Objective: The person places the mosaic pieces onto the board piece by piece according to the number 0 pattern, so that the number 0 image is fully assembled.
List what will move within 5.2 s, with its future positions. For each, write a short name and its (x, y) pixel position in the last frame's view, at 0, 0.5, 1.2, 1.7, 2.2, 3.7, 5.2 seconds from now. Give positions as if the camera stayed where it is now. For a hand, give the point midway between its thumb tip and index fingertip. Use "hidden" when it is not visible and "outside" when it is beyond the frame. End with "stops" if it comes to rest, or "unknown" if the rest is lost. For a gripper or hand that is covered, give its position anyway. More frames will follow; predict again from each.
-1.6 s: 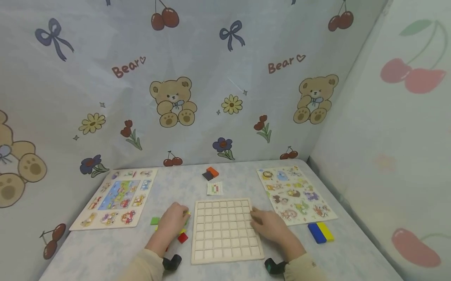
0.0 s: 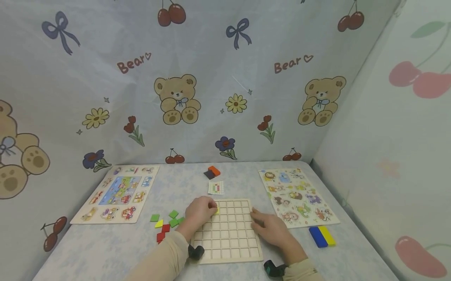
red square mosaic piece: (182, 236) (182, 236) (183, 235) (183, 230) (184, 225) (223, 210) (223, 210)
left hand: (220, 209) (175, 206) (188, 234) (189, 230) (190, 225) (222, 207) (162, 228)

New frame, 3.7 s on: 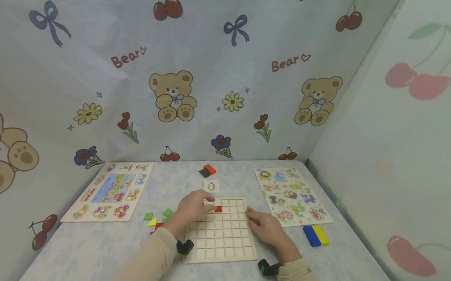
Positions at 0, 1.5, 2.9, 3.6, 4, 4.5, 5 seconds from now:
yellow quarter-circle mosaic piece: (153, 222) (152, 223) (223, 212) stops
left hand: (217, 206) (155, 226) (226, 213) (229, 211) (196, 202) (151, 216) (156, 217)

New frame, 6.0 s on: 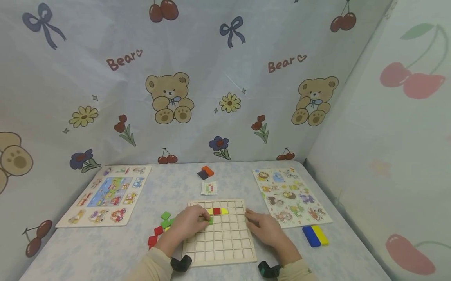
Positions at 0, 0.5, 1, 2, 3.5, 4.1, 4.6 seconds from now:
green square mosaic piece: (166, 215) (166, 215) (167, 214) (203, 224) (209, 226) stops
green square mosaic piece: (173, 222) (173, 222) (173, 222) hidden (174, 220) (175, 220) (194, 226)
left hand: (212, 223) (205, 213) (165, 216) (207, 225) (176, 221) (178, 221) (198, 227)

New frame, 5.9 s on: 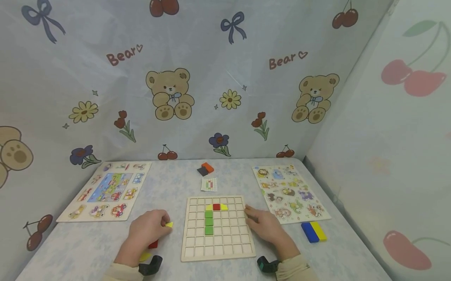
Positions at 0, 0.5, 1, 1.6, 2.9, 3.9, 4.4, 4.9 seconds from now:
yellow quarter-circle mosaic piece: (170, 226) (178, 227) (204, 239) (209, 242) stops
green square mosaic piece: (166, 218) (166, 218) (166, 218) (166, 218) (165, 218) (217, 237) stops
left hand: (171, 229) (181, 230) (207, 242) (212, 246) (165, 219) (219, 241) (222, 245) (203, 216)

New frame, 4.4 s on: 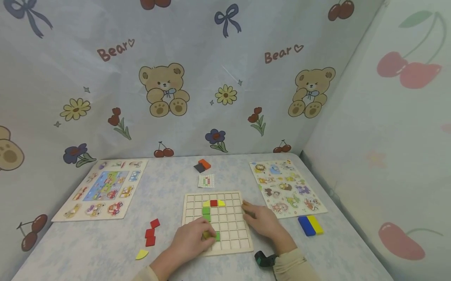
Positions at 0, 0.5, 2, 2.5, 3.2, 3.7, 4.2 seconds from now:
red square mosaic piece: (154, 223) (154, 223) (187, 217) (217, 213) (223, 209) stops
left hand: (219, 241) (199, 213) (190, 220) (221, 217) (227, 213) (183, 217) (149, 236)

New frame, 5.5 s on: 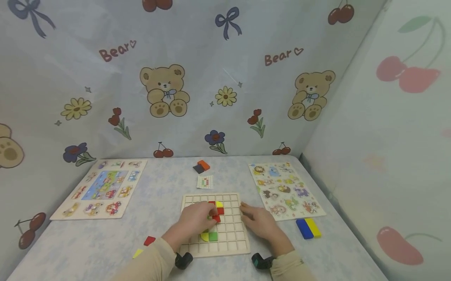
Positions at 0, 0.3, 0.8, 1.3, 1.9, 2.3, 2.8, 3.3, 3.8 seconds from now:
red square mosaic piece: (149, 241) (149, 241) (149, 241) (149, 241) (152, 239) (173, 232) (218, 228) (223, 228) (222, 227)
left hand: (220, 222) (223, 223) (215, 215) (166, 223) (153, 243) (175, 236) (222, 232) (225, 232) (209, 233)

